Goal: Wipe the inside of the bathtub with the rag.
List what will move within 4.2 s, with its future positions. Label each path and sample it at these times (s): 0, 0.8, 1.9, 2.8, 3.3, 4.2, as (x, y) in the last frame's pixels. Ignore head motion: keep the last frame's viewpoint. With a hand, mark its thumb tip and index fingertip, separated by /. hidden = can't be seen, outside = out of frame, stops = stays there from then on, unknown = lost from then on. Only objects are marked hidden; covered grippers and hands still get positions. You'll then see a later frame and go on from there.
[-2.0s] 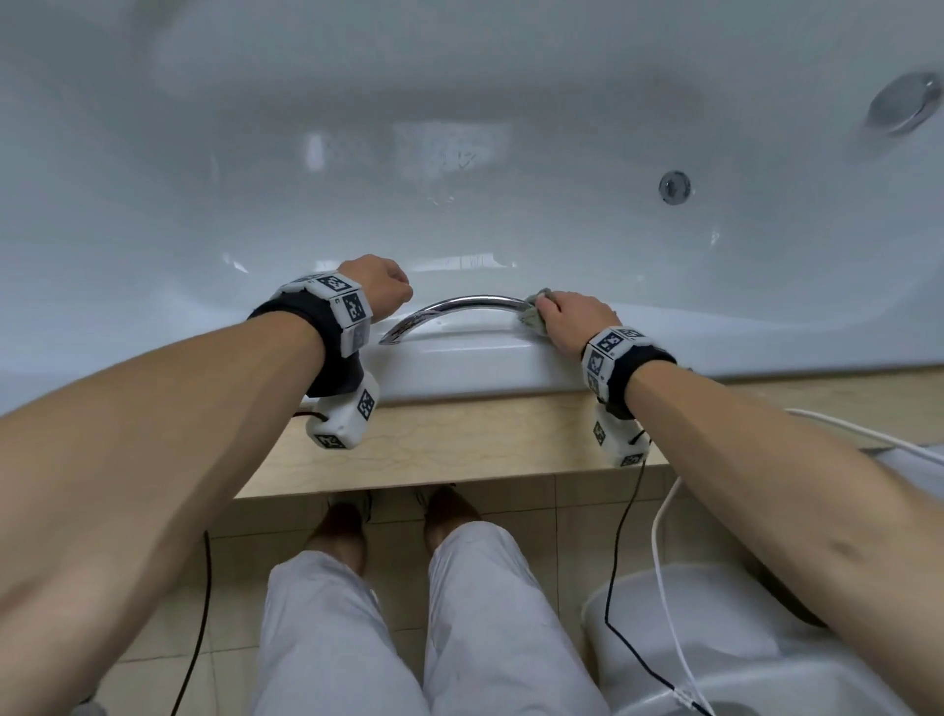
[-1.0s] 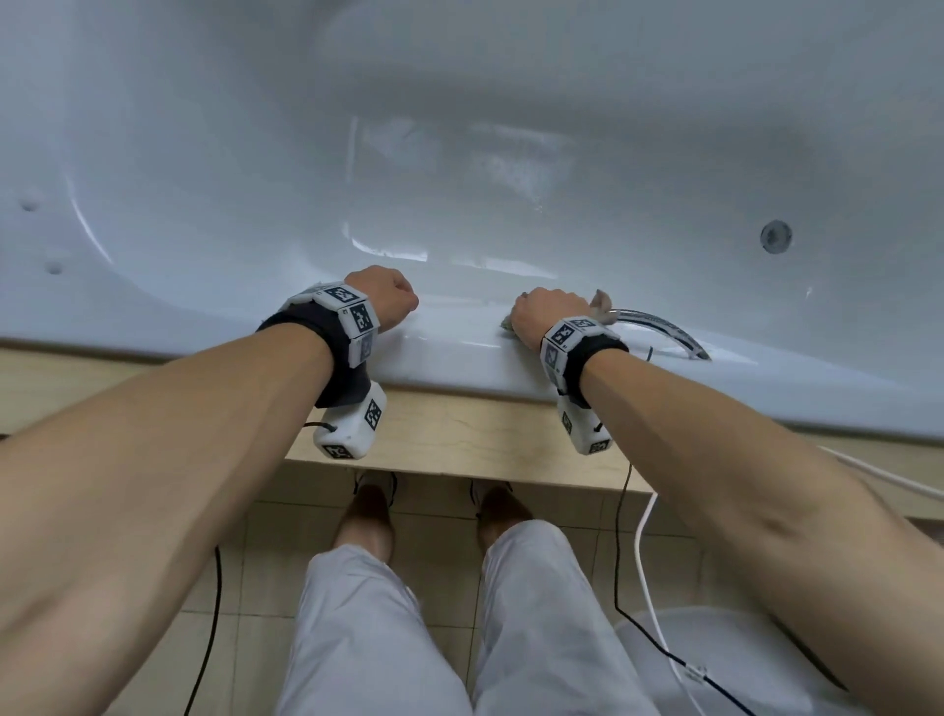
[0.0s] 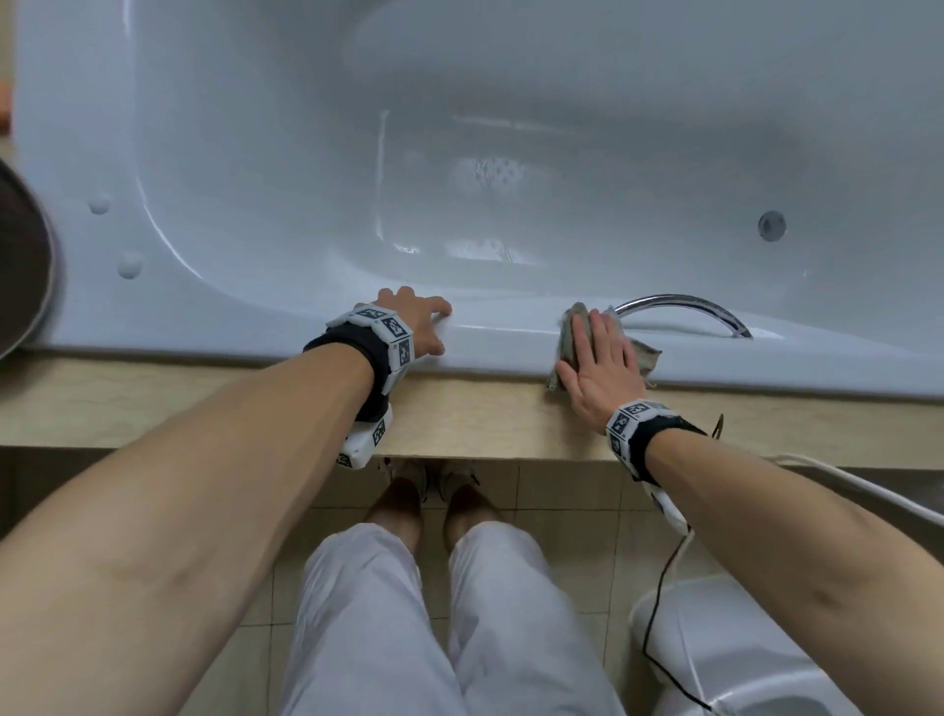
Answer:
grey-green rag: (597, 348) (461, 331) (476, 329) (551, 302) (459, 303) (233, 305)
left hand: (443, 346)/(447, 310) (280, 317)/(297, 289) (235, 298)/(261, 265) (328, 276)/(341, 260) (243, 269)/(250, 235) (49, 298)/(93, 255)
right hand: (563, 359)/(581, 313) (422, 341)/(438, 300) (442, 331)/(458, 298) (528, 285)/(526, 290) (426, 286)/(435, 299) (209, 337)/(210, 286)

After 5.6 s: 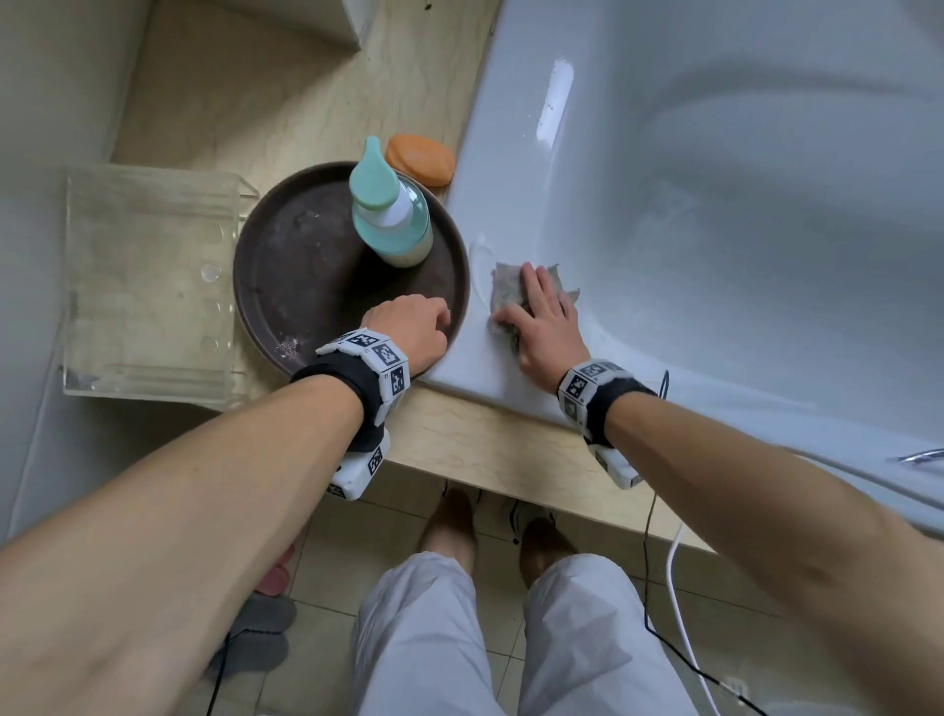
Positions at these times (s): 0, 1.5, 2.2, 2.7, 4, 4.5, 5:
grey-green rag: (524, 295) (487, 265) (493, 243) (494, 200) (539, 61) outside outside
left hand: (434, 332)/(448, 318) (460, 313)/(474, 308) (484, 269)/(488, 267) (482, 258)/(481, 256) (565, 129)/(514, 72) (590, 39)/outside outside
right hand: (520, 337)/(502, 321) (519, 293)/(472, 259) (538, 276)/(486, 250) (544, 231)/(489, 202) (564, 96)/(541, 79) (587, 30)/(569, 11) outside

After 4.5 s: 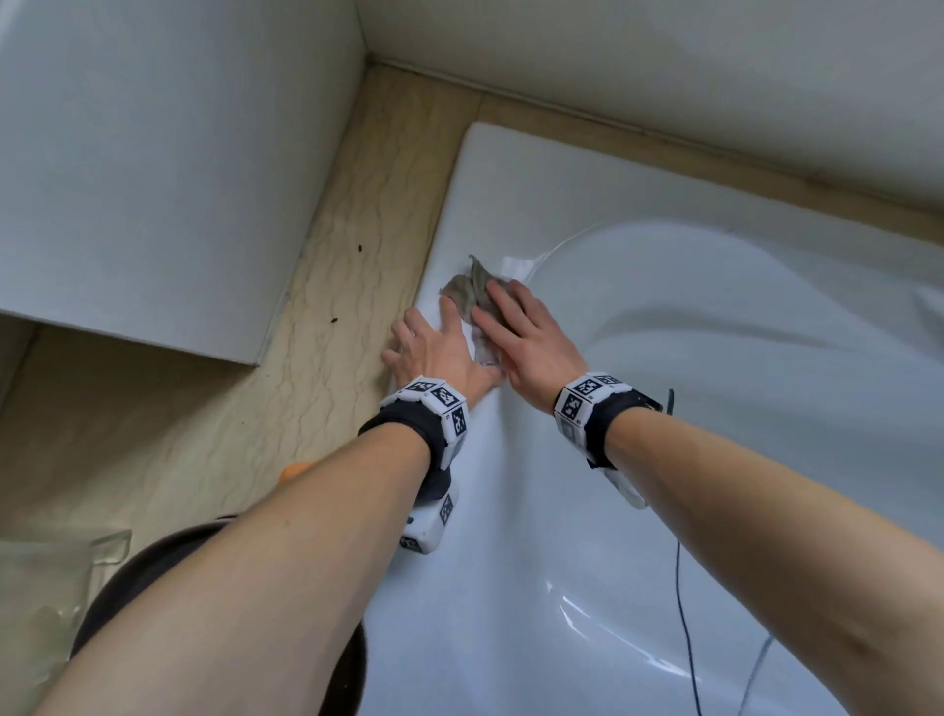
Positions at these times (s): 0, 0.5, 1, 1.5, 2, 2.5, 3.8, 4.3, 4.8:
grey-green rag: (478, 300) (494, 221) (624, 184) (780, 220) (696, 373) (697, 540) (645, 549) (575, 561) (563, 585)
left hand: (502, 353)/(441, 297) (524, 284)/(466, 225) (547, 283)/(526, 218) (594, 342)/(599, 275) (606, 412)/(606, 355) (616, 512)/(609, 456) (582, 520)/(575, 492) stops
right hand: (497, 348)/(481, 317) (515, 268)/(497, 229) (632, 227)/(626, 180) (790, 273)/(778, 216) (711, 386)/(690, 370) (704, 542)/(692, 521) (666, 580)/(658, 547) (575, 580)/(585, 583) (589, 608)/(581, 622)

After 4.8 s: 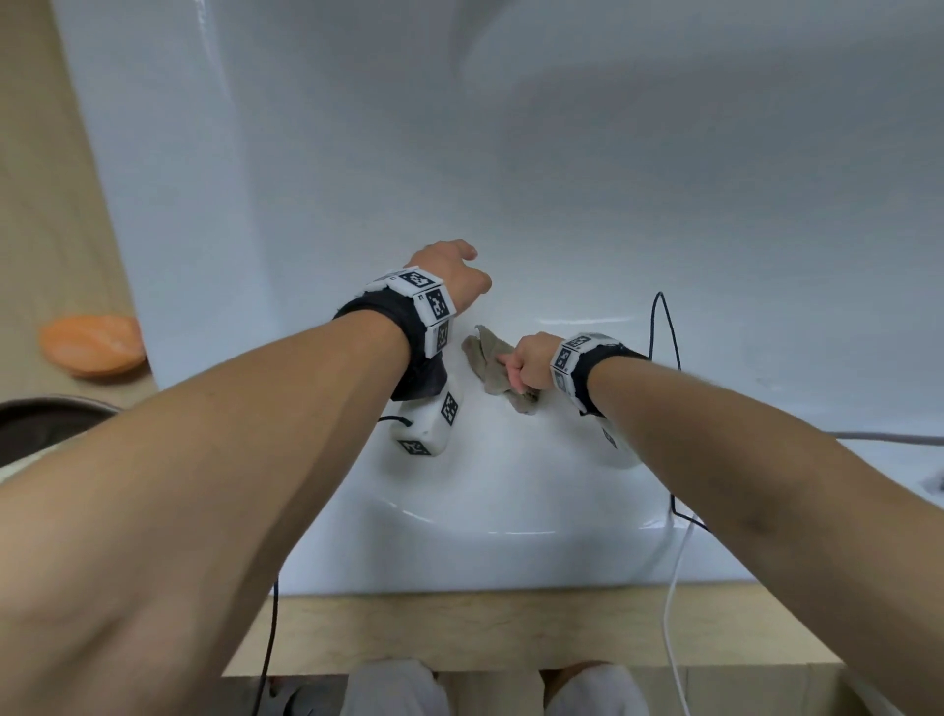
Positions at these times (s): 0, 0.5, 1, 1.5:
grey-green rag: (496, 368) (504, 411) (508, 464) (522, 540)
left hand: (483, 276)/(474, 246) (471, 295)/(457, 264) (472, 339)/(455, 303) (392, 521)/(389, 454)
right hand: (533, 381)/(521, 397) (520, 419)/(499, 398) (525, 475)/(487, 463) (554, 538)/(527, 550)

